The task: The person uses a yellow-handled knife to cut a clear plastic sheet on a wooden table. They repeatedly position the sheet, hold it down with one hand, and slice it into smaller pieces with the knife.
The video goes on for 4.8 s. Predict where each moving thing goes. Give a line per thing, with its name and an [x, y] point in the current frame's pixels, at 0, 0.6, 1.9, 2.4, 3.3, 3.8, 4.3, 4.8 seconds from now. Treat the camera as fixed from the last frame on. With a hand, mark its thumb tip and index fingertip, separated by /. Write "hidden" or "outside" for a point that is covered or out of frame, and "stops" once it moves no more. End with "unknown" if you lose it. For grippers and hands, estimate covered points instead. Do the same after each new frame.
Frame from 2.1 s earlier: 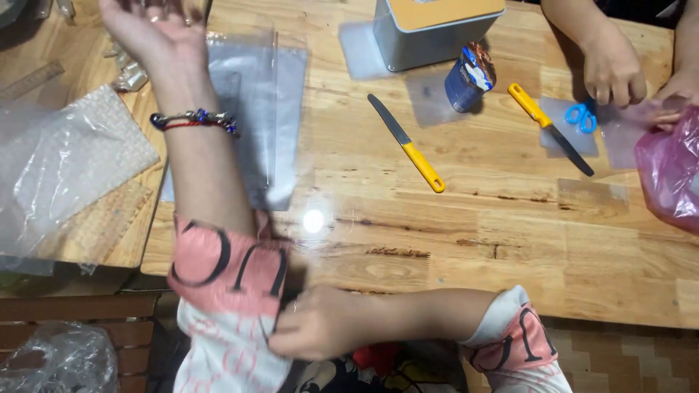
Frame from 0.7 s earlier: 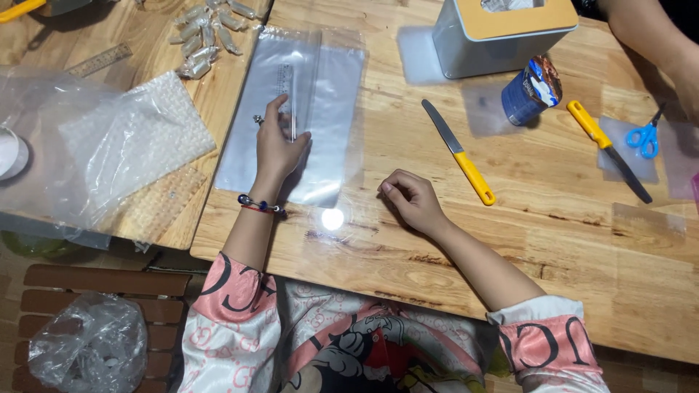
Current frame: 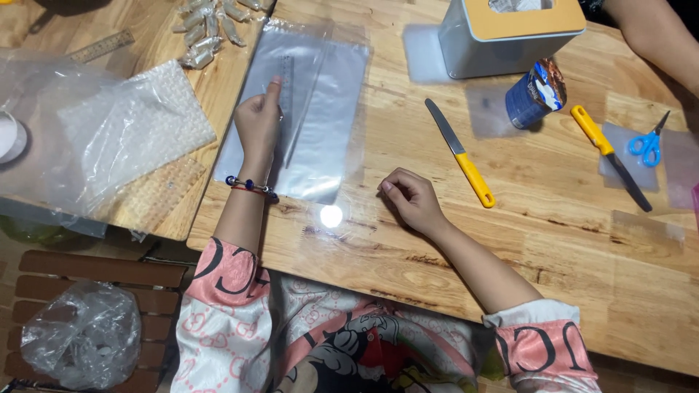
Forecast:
small clear plastic sheet: hidden [318, 133] [404, 182] [396, 180] [446, 174] [454, 195] [428, 195] [423, 190]
clear plastic ruler: [284, 87] [257, 108] [257, 106] [269, 103] stops
left hand: [276, 82]/[281, 115] [315, 123]/[318, 118] [291, 101]/[291, 88] [273, 120]/[276, 95] [431, 163]/[441, 149] [445, 180]/[458, 156] [412, 177]/[422, 156] [422, 201]/[425, 196]
right hand: [382, 181]/[381, 192] [385, 180]/[382, 191] [396, 175]/[402, 153] [395, 173]/[400, 152] [479, 171]/[485, 160] [477, 193]/[475, 188] [462, 205]/[468, 191] [463, 192]/[447, 195]

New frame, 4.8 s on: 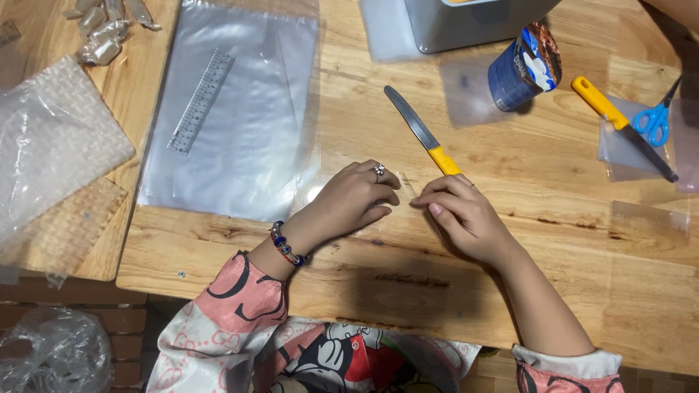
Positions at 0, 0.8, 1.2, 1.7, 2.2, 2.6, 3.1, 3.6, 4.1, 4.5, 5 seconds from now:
yellow-handled knife: [435, 150] [435, 150] [435, 150] [435, 150] [435, 150] [435, 150] [428, 146] [472, 241] [458, 324] [438, 290] [436, 283]
left hand: [389, 210]/[392, 203] [312, 108]/[319, 92] [360, 144]/[371, 121] [403, 221]/[404, 175] [401, 240]/[403, 170] stops
right hand: [432, 203]/[415, 205] [410, 221]/[411, 189] [407, 224]/[410, 187] [406, 225]/[410, 188] [405, 234]/[411, 181] [406, 248]/[411, 174] [445, 185]/[466, 134] [480, 293]/[484, 256] [464, 360]/[467, 334] [446, 325]/[447, 299] [442, 321]/[443, 292]

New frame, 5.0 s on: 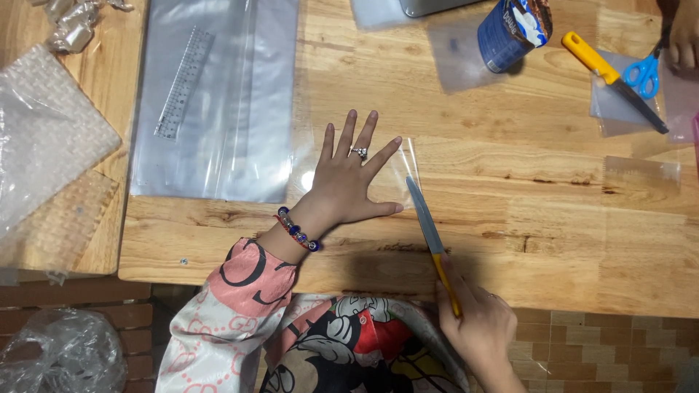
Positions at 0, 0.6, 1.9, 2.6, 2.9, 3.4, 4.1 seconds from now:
yellow-handled knife: [437, 251] [426, 230] [428, 221] [433, 228] [427, 212] [435, 216] [431, 200]
right hand: [445, 286]/[445, 258] [433, 260]/[434, 236] [436, 248]/[435, 227] [441, 257]/[441, 236] [432, 248]/[429, 216] [440, 251]/[438, 222] [439, 234]/[433, 207]

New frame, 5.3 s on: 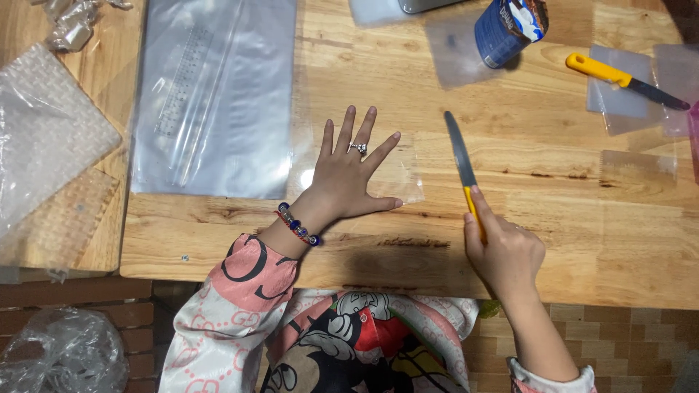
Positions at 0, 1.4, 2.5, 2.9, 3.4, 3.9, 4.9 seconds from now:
yellow-handled knife: [469, 186] [424, 140] stops
small clear plastic sheet: [386, 169] [391, 158] [395, 132] [402, 96] [460, 26] [470, 43] [461, 46]
blue yogurt cup: [510, 28] [510, 28] [510, 28] [510, 28] [508, 14] [544, 13] [510, 15]
left hand: [400, 204]/[398, 135] [402, 197]/[406, 126] [383, 146]/[361, 85] [398, 91]/[397, 72] [445, 23]/outside [439, 31]/[453, 20] [425, 10]/outside
right hand: [474, 215]/[472, 192] [556, 320]/[557, 319] [411, 106]/[405, 100] [431, 97]/[422, 77] [491, 40]/outside [546, 22]/[580, 7] [510, 30]/outside

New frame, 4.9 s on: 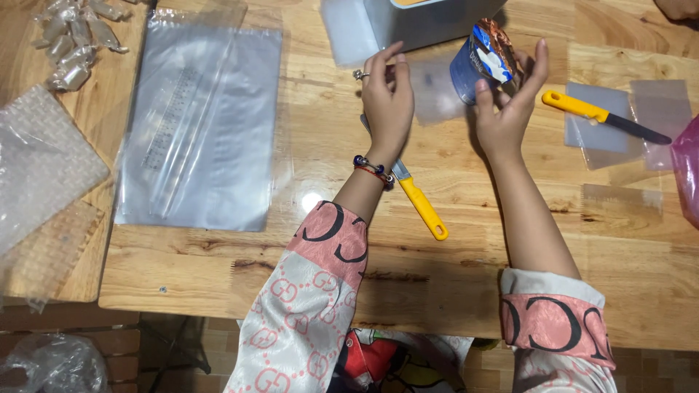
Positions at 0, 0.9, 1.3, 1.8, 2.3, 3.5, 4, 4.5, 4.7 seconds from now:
large clear plastic sheet: [187, 114] [187, 114] [187, 114] [191, 123] [215, 133] [294, 218] [357, 212] [372, 195] [375, 210]
clear plastic ruler: [167, 122] [167, 122] [167, 122] [179, 128] [194, 135] [141, 131] stops
left hand: [400, 59]/[403, 45] [386, 78]/[399, 66] [226, 75]/[250, 58] [201, 145]/[191, 141] [186, 153]/[167, 123] [361, 274]/[361, 275] [372, 283]/[362, 282] [374, 287]/[396, 277] [360, 309]/[393, 278]
right hand: [483, 77]/[541, 45] [506, 82]/[555, 52] [491, 126]/[485, 116] [465, 185]/[455, 191] [468, 171]/[459, 174] [453, 177]/[445, 159] [424, 198]/[434, 159] [462, 163]/[459, 158] [484, 155]/[479, 143]

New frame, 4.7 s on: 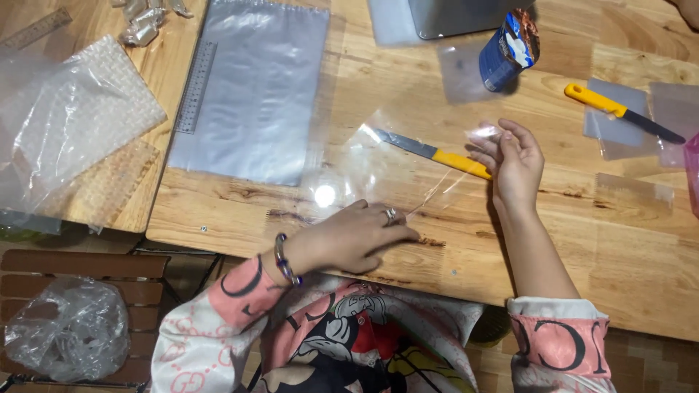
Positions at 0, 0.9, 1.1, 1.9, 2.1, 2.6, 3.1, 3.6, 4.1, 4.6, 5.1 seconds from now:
large clear plastic sheet: [399, 180] [378, 159] [376, 158] [385, 156] [385, 154] [377, 155] [385, 166] stops
left hand: [381, 261]/[414, 236] [372, 104]/[390, 100] [371, 107]/[375, 93] [421, 205]/[428, 168] [426, 198]/[427, 165] [346, 133]/[353, 123] [369, 147]/[377, 144] [369, 147]/[380, 132] [299, 52]/[306, 52] [310, 58]/[313, 60] [312, 60]/[315, 60]
right hand: [508, 134]/[504, 124] [394, 202]/[388, 172] [402, 199]/[392, 174] [530, 146]/[514, 117] [510, 174]/[495, 131] [378, 252]/[373, 191] [417, 202]/[402, 190] [413, 196]/[405, 179] [413, 196]/[401, 172] stops

